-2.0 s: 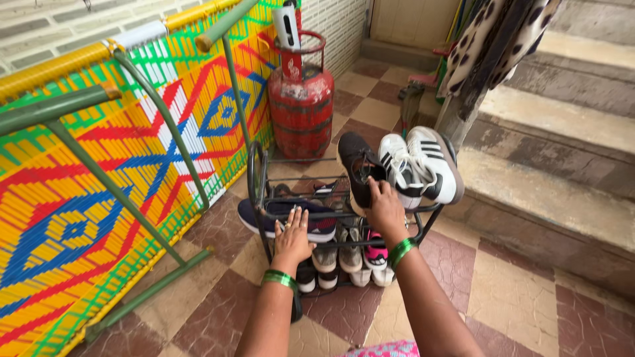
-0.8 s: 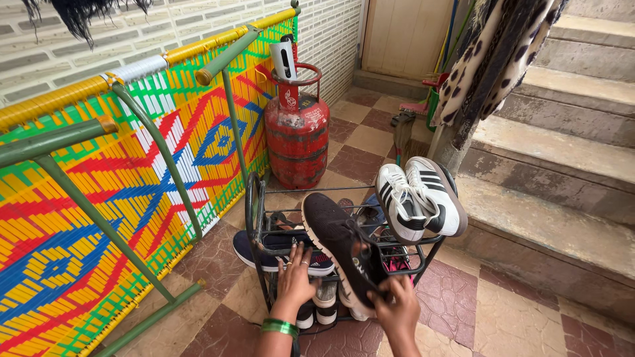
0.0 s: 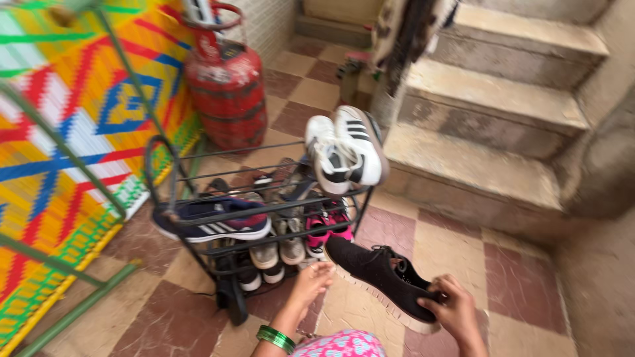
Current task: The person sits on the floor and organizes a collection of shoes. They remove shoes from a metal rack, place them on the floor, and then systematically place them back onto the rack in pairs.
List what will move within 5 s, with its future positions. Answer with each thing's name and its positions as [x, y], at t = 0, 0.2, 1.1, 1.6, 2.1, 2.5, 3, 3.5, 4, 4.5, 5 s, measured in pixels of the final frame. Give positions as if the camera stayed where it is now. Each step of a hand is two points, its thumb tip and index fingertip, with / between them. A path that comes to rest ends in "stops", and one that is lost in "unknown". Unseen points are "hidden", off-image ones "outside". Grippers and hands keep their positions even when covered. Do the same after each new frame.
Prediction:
black sneaker with cream sole: [382, 282] [396, 292] stops
navy sneaker with white stripes: [211, 218] [211, 218] [211, 218] [211, 218] [214, 219] [222, 230] [228, 262] [299, 288] [348, 271] [391, 287] [369, 265]
left hand: [331, 272]/[332, 267] [343, 280]/[340, 271] [322, 272]/[318, 262] [263, 270]/[256, 257] [251, 278]/[242, 266] [242, 275]/[229, 265] [247, 294]/[237, 280] [293, 296]/[290, 299] [358, 284]/[336, 259] [340, 291]/[329, 278] [329, 291]/[317, 273]
right hand: [419, 302]/[430, 294] [409, 299]/[418, 289] [333, 266]/[336, 257] [260, 251]/[258, 224] [258, 231]/[256, 218] [241, 247]/[247, 242] [237, 313]/[239, 295] [306, 302]/[319, 277] [371, 289]/[360, 283] [399, 283]/[391, 285] [384, 271]/[390, 278]

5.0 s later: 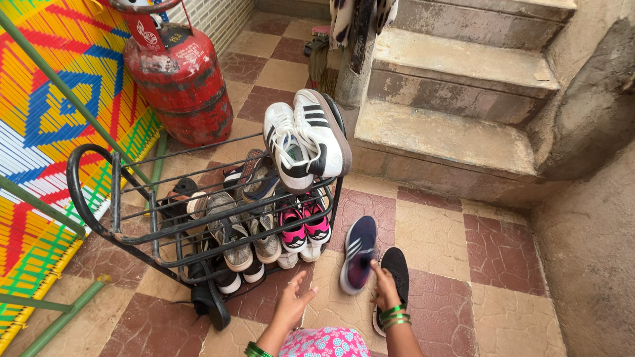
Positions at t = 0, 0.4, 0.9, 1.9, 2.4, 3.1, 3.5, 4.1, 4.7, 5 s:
blue canvas shoe: [260, 178] [260, 178] [260, 178] [280, 174] [260, 174] [245, 234] [269, 254] [385, 279] [390, 241] [389, 241]
left hand: [317, 289]/[304, 270] [308, 284]/[295, 266] [255, 275]/[245, 260] [270, 205]/[269, 193] [271, 209]/[271, 210] [260, 289]/[243, 261] [279, 296]/[266, 267] [322, 299]/[317, 274] [324, 294]/[319, 271] [314, 291]/[309, 269]
right hand: [372, 260]/[380, 266] [343, 252]/[338, 253] [271, 247]/[267, 247] [271, 250]/[273, 227] [269, 248]/[271, 231] [255, 257]/[260, 265] [291, 266]/[293, 271] [389, 284]/[387, 296] [403, 255]/[398, 258] [358, 263]/[351, 264]

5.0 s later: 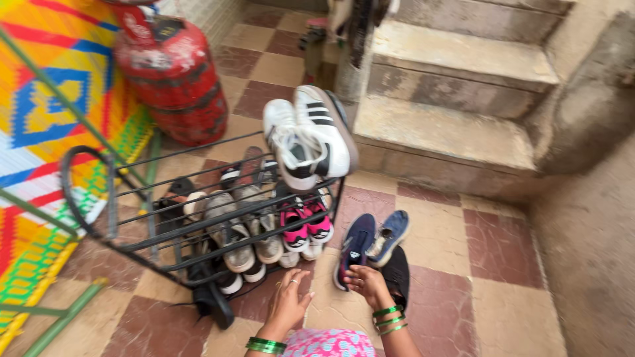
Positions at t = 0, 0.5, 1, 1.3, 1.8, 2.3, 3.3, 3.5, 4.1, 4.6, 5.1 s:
worn grey sneaker: [229, 231] [229, 231] [229, 231] [229, 231] [229, 231] [234, 246] [150, 329] [131, 331] [137, 322] stops
worn grey sneaker: [261, 224] [261, 224] [261, 224] [253, 225] [266, 241] stops
left hand: [311, 295]/[306, 272] [253, 304]/[243, 286] [240, 315]/[231, 299] [249, 322]/[242, 304] [249, 321]/[240, 302] [240, 310]/[226, 298] [139, 330]/[151, 337] [104, 332]/[109, 351] [219, 297]/[197, 282] [230, 302]/[217, 271] [220, 297]/[202, 266]
right hand: [356, 265]/[349, 265] [260, 272]/[260, 267] [278, 274]/[276, 240] [277, 260]/[277, 252] [257, 274]/[250, 260] [245, 277]/[247, 263] [215, 340]/[208, 324] [217, 337]/[210, 320] [241, 297]/[237, 281] [225, 257]/[225, 228] [226, 238]/[228, 210]

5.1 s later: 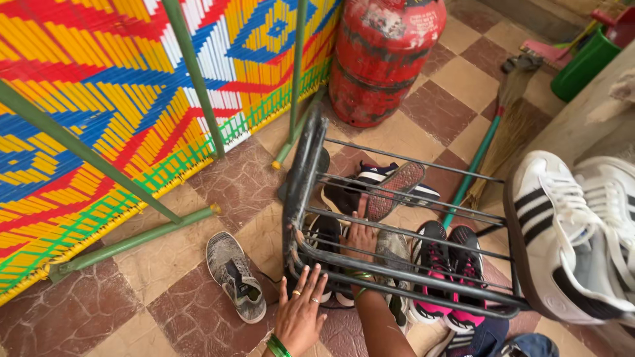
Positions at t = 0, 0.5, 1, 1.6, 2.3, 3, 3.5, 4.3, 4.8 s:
black sneaker with cream sole: [345, 196] [349, 189] [343, 213] [335, 285] [291, 333] [254, 251] stops
worn grey sneaker: [394, 276] [394, 276] [394, 276] [394, 276] [394, 276] [394, 276] [394, 276] [399, 287] [379, 329]
left hand: [323, 319]/[321, 273] [318, 318]/[322, 272] [319, 318]/[324, 270] [320, 326]/[319, 281] [284, 327]/[285, 327] [234, 272]/[236, 276] [316, 304]/[315, 297] outside/[333, 348] [336, 356]/[331, 334]
right hand: [340, 240]/[358, 213] [340, 236]/[355, 225] [334, 258]/[346, 262] [329, 330]/[339, 324] outside outside/[313, 354] [345, 338]/[351, 320] [380, 336]/[393, 311] [356, 328]/[365, 329]

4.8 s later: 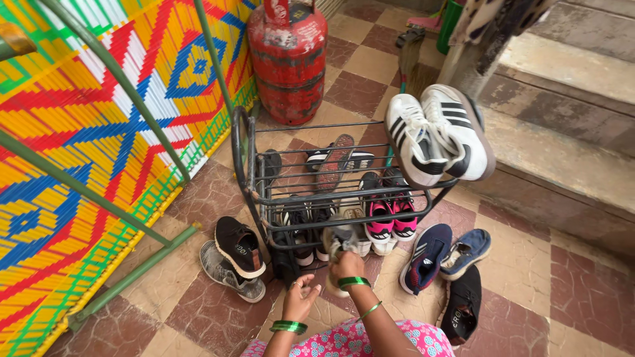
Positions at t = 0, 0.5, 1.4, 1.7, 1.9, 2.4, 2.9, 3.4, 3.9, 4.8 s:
worn grey sneaker: [341, 253] [382, 264] [455, 324] [447, 322] stops
white sneaker with black stripes: [458, 132] [458, 132] [458, 132] [458, 132] [458, 132] [447, 134] [449, 127] [459, 132] [508, 189] [463, 266]
left hand: [320, 285]/[313, 274] [354, 307]/[338, 265] [397, 306]/[394, 271] [397, 300]/[394, 266] [399, 292]/[395, 259] [390, 278]/[383, 244] [380, 277]/[372, 244] [380, 278]/[371, 245] [382, 280]/[374, 248] [392, 286]/[388, 254]
right hand: [330, 264]/[337, 263] [382, 255]/[383, 259] [460, 321]/[460, 322] [444, 297]/[445, 293] [431, 258]/[432, 250] [437, 171]/[483, 155] [438, 163]/[482, 148] [457, 166]/[493, 154] [536, 248]/[543, 250] [480, 280]/[470, 290]

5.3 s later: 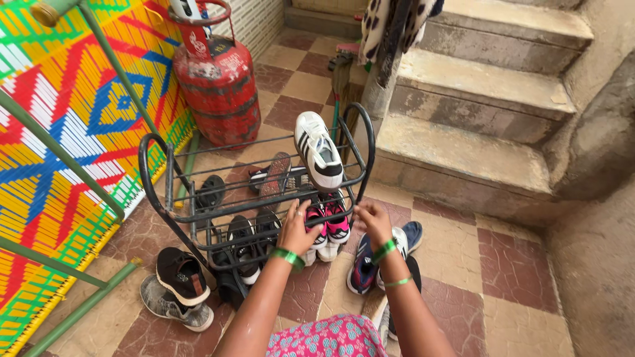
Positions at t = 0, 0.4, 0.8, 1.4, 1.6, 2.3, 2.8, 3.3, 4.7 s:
white sneaker with black stripes: [319, 151] [316, 149] [321, 160] [293, 228] [259, 243] [218, 281] [155, 318] [146, 303] [128, 352]
left hand: [321, 227]/[307, 200] [322, 204]/[305, 179] [323, 219]/[306, 204] [313, 265]/[299, 251] [289, 277]/[277, 265] [237, 322]/[234, 323] [180, 318]/[188, 322] [155, 311]/[153, 319] [272, 281]/[264, 262]
right hand: [357, 208]/[358, 207] [318, 187]/[334, 159] [324, 203]/[343, 185] [310, 290]/[319, 277] [291, 304]/[294, 287] [261, 329]/[257, 282] [269, 306]/[269, 278] [284, 298]/[284, 286] [285, 300]/[284, 288]

